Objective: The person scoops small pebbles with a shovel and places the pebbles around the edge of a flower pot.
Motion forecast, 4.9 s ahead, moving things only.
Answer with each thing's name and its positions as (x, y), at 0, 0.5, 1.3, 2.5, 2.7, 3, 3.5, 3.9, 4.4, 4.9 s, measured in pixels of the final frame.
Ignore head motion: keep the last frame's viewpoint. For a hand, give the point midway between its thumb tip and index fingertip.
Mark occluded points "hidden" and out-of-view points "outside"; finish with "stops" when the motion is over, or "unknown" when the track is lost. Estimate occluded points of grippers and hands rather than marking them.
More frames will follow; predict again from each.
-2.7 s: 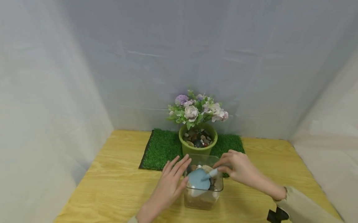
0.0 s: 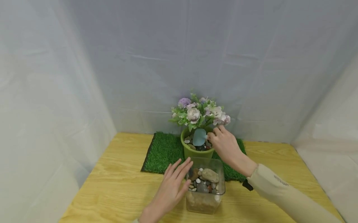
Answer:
light blue shovel: (201, 137) (218, 144) (225, 149) (258, 177) (260, 179) (260, 184) (267, 186) (267, 187) (258, 196) (258, 196)
left hand: (187, 168) (186, 168) (186, 168) (186, 167) (186, 167) (186, 167) (186, 167) (186, 168) (186, 167) (183, 159)
right hand: (205, 137) (227, 145) (231, 156) (261, 185) (263, 187) (262, 193) (267, 196) (263, 199) (262, 198) (250, 173)

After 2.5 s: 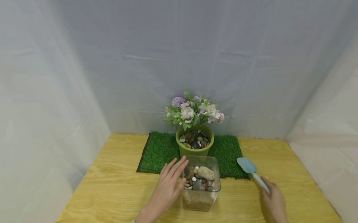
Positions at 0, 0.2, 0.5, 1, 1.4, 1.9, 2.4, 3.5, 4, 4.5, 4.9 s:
light blue shovel: (252, 172) (255, 174) (254, 179) (262, 180) (261, 181) (253, 190) stops
left hand: (182, 167) (182, 167) (182, 167) (182, 167) (182, 167) (182, 167) (179, 159) (171, 134) (171, 134) (174, 133) (174, 132)
right hand: (256, 179) (257, 182) (257, 187) (261, 190) (258, 193) (256, 192) (245, 168) (208, 134) (207, 134) (209, 133) (210, 133)

